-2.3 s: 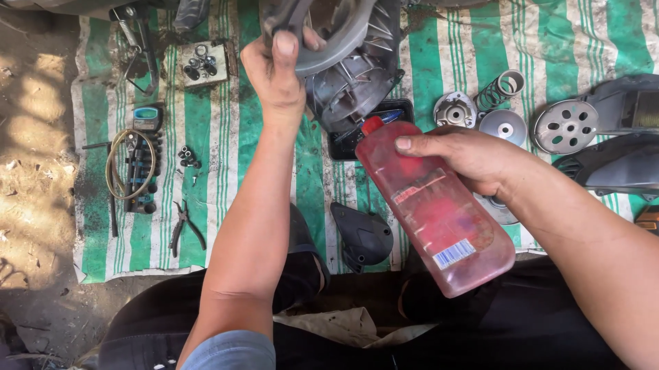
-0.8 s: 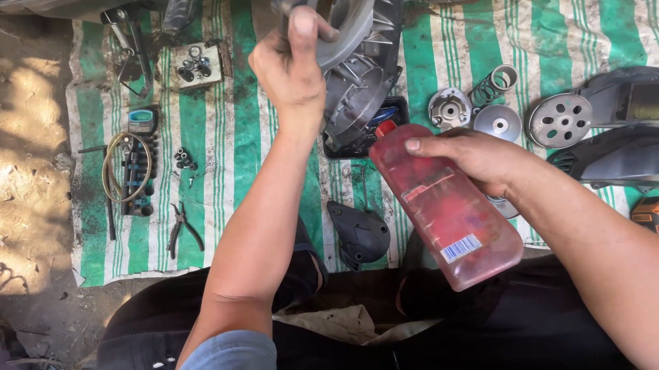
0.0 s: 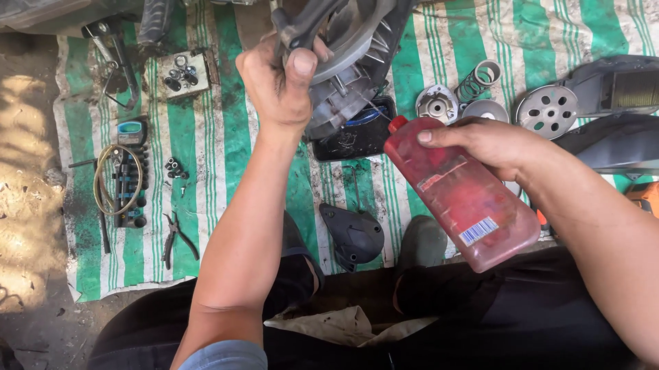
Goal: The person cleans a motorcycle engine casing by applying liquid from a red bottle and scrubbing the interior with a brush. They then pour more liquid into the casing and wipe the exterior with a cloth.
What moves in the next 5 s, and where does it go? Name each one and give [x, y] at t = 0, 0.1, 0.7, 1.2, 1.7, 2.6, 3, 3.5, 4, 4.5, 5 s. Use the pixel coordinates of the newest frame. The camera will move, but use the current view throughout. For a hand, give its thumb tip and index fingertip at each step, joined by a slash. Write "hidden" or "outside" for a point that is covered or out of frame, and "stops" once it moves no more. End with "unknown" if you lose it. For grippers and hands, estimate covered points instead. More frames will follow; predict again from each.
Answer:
dark grey motorcycle engine casing: [345, 57] [347, 56] [328, 63] [325, 70] [332, 50] [362, 47] [354, 57] [314, 71] [284, 66] [274, 64] [298, 59]
red plastic bottle: [460, 193] [462, 196] [461, 187] [441, 169] [441, 185] [422, 181] [425, 184] [421, 179] [434, 174] [436, 206] [431, 185]
orange-handled paintbrush: hidden hidden hidden [460, 102] [462, 138] [464, 192] [470, 194] [474, 193] [479, 192] [483, 190] [478, 187]
left hand: [308, 54]/[325, 53] [316, 71]/[327, 61] [268, 26]/[304, 47] [256, 2]/[295, 41] [322, 43]/[313, 46] [371, 75]/[356, 63] [340, 49]/[335, 37] [199, 18]/[263, 33] [145, 54]/[192, 24] [113, 70]/[149, 22] [146, 105]/[226, 19]
right hand: [430, 140]/[423, 153] [432, 141]/[424, 155] [439, 132]/[431, 148] [428, 112]/[426, 124] [419, 133]/[412, 146] [409, 136]/[409, 149] [410, 138]/[409, 152] [404, 135]/[404, 145] [417, 126]/[413, 138] [400, 162]/[409, 165] [407, 138]/[405, 152]

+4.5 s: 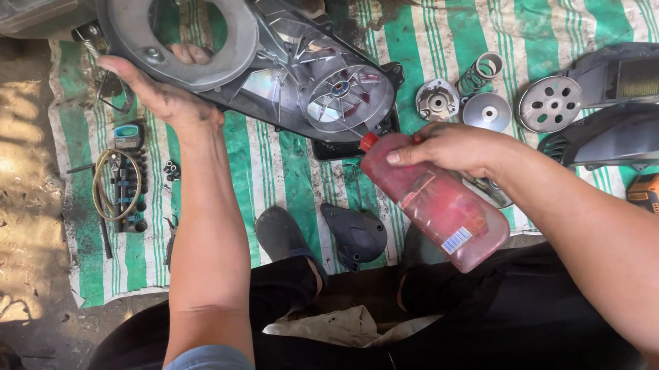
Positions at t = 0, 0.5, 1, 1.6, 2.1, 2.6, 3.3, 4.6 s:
dark grey motorcycle engine casing: [268, 62] [291, 55] [298, 51] [310, 62] [311, 56] [350, 59] [361, 69] [162, 88]
red plastic bottle: [435, 201] [421, 189] [420, 192] [410, 194] [403, 214] [404, 222] [418, 210] [333, 219]
orange-handled paintbrush: [482, 185] [477, 182] [467, 182] [484, 184] [470, 186] [488, 183] hidden hidden
left hand: [104, 71]/[140, 21] [136, 105]/[217, 16] [188, 79]/[202, 20] [217, 147]/[256, 48] [205, 106]/[239, 35] [256, 172]/[318, 84] [286, 185]/[321, 94] outside
right hand: [397, 159]/[407, 161] [404, 134]/[402, 148] [397, 142]/[400, 150] [410, 142]/[413, 151] [391, 157]/[397, 169] [410, 153]/[419, 160] [423, 151]/[437, 147] [401, 192]/[385, 164]

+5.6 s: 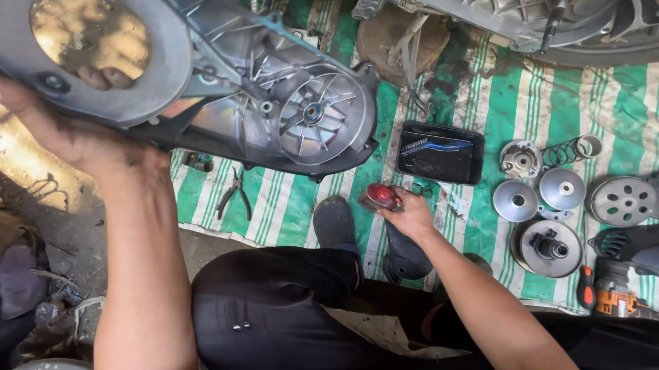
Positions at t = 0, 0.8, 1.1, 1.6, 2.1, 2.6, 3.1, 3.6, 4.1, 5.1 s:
dark grey motorcycle engine casing: [211, 87] [254, 56] [264, 57] [296, 44] [418, 46] [521, 61] [543, 94] [586, 127] [591, 150] [513, 160]
red plastic bottle: [379, 197] [368, 170] [376, 165] [368, 174] stops
orange-handled paintbrush: hidden hidden hidden hidden [632, 126] outside outside outside outside [583, 173]
left hand: [6, 97]/[41, 49] [12, 76]/[51, 25] [28, 64]/outside [69, 52]/outside [209, 73]/[331, 54] [368, 103]/[462, 28] [407, 110]/[489, 52] [427, 201]/[525, 116] [478, 218]/[518, 137] [466, 162]/[484, 149]
right hand: [383, 212]/[392, 187] [366, 189]/[382, 173] [372, 176]/[385, 164] [379, 191]/[395, 167] [587, 98]/[581, 73] outside outside/[611, 57] outside/[631, 150] outside/[608, 201] [577, 243]/[530, 195]

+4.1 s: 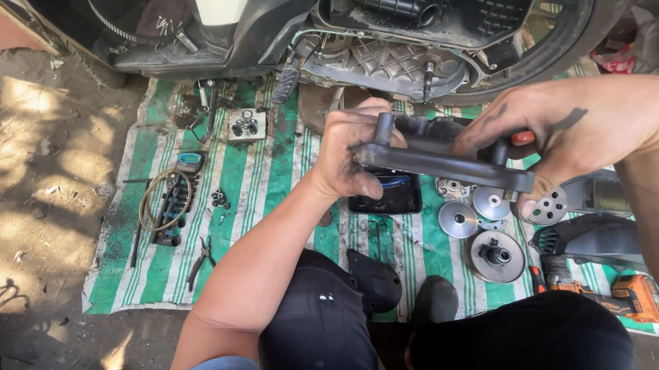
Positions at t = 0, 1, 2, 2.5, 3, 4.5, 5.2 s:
dark grey motorcycle engine casing: [438, 154] [414, 175] [150, 201] [233, 173] [267, 166] [298, 154] [295, 158]
red plastic bottle: [325, 218] [325, 218] [325, 218] [339, 209] [398, 178] [491, 129] [491, 129]
orange-handled paintbrush: [523, 139] [461, 176] [252, 138] hidden hidden [525, 192] [523, 200]
left hand: [380, 206]/[400, 155] [379, 180]/[394, 172] outside/[106, 214] [171, 202]/[205, 195] [206, 193]/[231, 185] [258, 167]/[266, 149] [263, 178]/[270, 175]
right hand: [533, 226]/[465, 185] [473, 224]/[437, 199] [263, 230]/[183, 133] [342, 221]/[358, 200] [414, 184]/[422, 173] [523, 176]/[526, 183] [535, 202]/[529, 200]

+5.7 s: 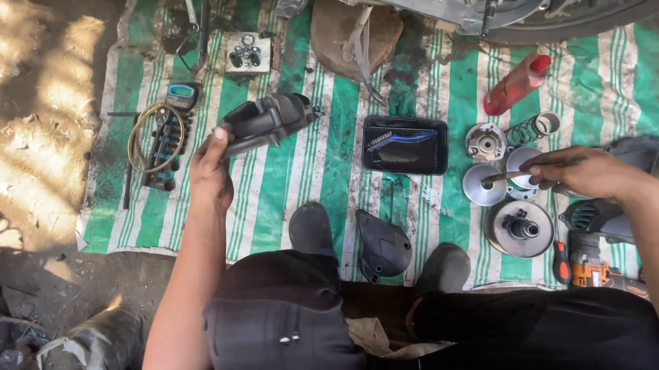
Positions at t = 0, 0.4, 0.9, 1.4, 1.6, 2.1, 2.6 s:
dark grey motorcycle engine casing: [266, 121] [257, 162] [259, 177] [266, 176] [264, 179] [261, 179] [277, 166]
orange-handled paintbrush: [519, 174] [501, 175] [502, 183] [484, 177] [438, 186] [440, 161] [441, 160]
left hand: [218, 134]/[229, 128] [208, 190]/[212, 185] [218, 218]/[214, 210] [225, 211]/[204, 208] [224, 211]/[204, 213] [210, 214]/[192, 213] [214, 166]/[202, 145]
right hand: [538, 174]/[533, 173] [523, 173]/[518, 174] [528, 173]/[518, 172] [501, 177]/[496, 174] [479, 200]/[466, 192] [463, 175]/[472, 155] [519, 243]/[522, 237]

